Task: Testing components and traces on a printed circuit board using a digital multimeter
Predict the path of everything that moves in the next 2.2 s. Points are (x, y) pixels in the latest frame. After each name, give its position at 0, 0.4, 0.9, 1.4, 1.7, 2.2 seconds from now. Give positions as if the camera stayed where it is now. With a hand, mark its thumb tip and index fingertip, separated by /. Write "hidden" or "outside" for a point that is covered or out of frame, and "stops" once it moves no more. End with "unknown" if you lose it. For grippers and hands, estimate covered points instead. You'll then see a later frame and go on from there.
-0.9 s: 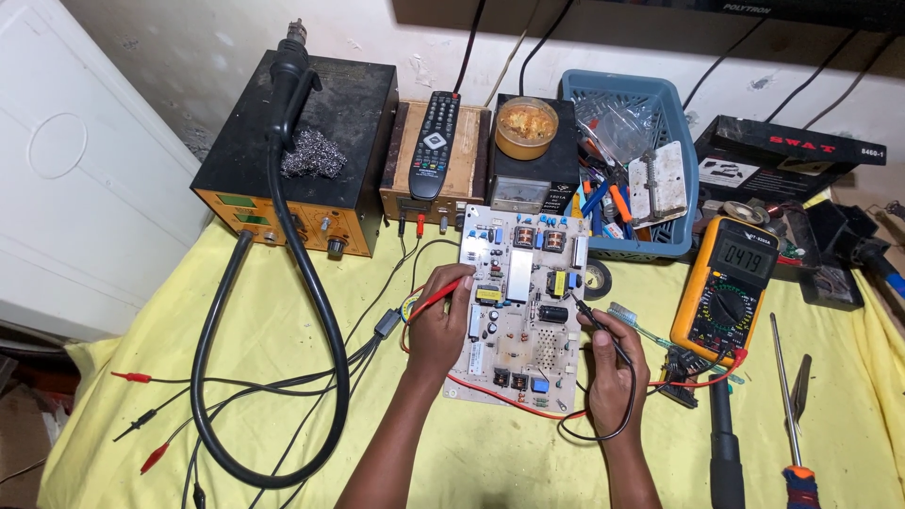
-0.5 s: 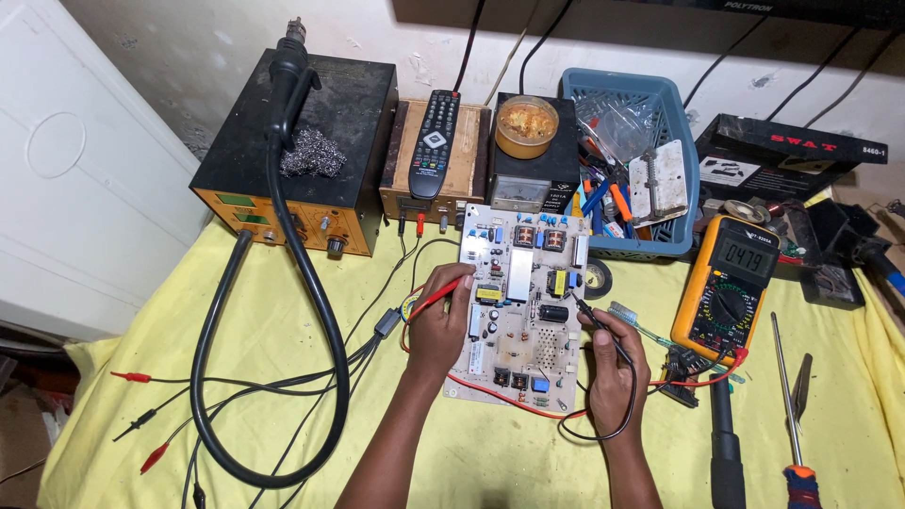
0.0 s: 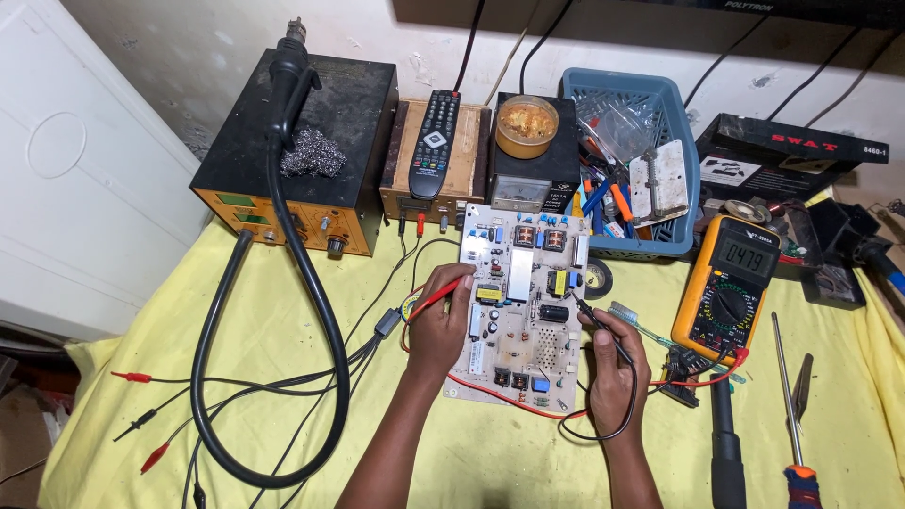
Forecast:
red multimeter probe: (438, 296) (438, 295) (435, 296) (415, 329) (410, 388) (410, 390)
black multimeter probe: (591, 317) (592, 317) (618, 329) (637, 342) (647, 325) (642, 354)
left hand: (465, 282)/(475, 272) (466, 283)/(474, 271) (461, 284)/(471, 273) (443, 324)/(452, 296) (437, 379)/(445, 346) (439, 382)/(452, 360)
right hand: (601, 332)/(595, 315) (602, 331)/(594, 315) (629, 332)/(612, 313) (636, 338)/(619, 316) (638, 325)/(623, 301) (616, 340)/(615, 307)

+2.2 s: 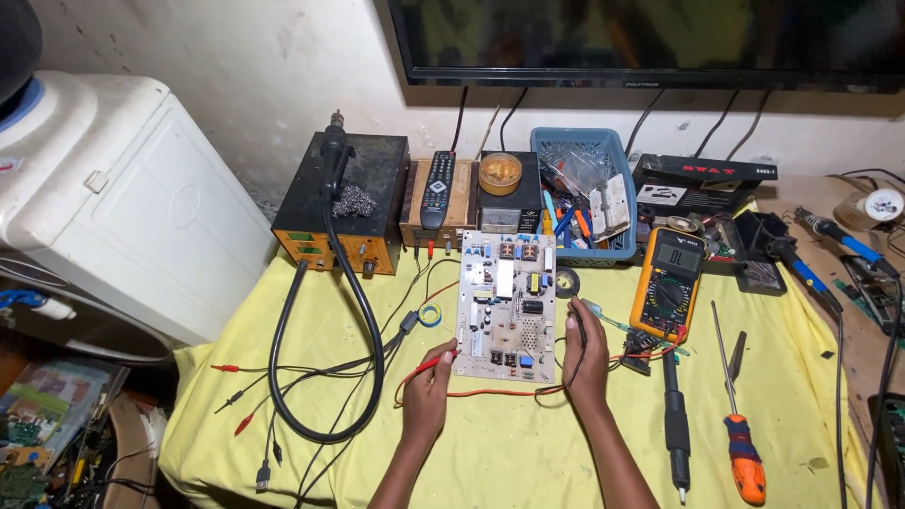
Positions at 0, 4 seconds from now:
black multimeter probe: (578, 321) (583, 377)

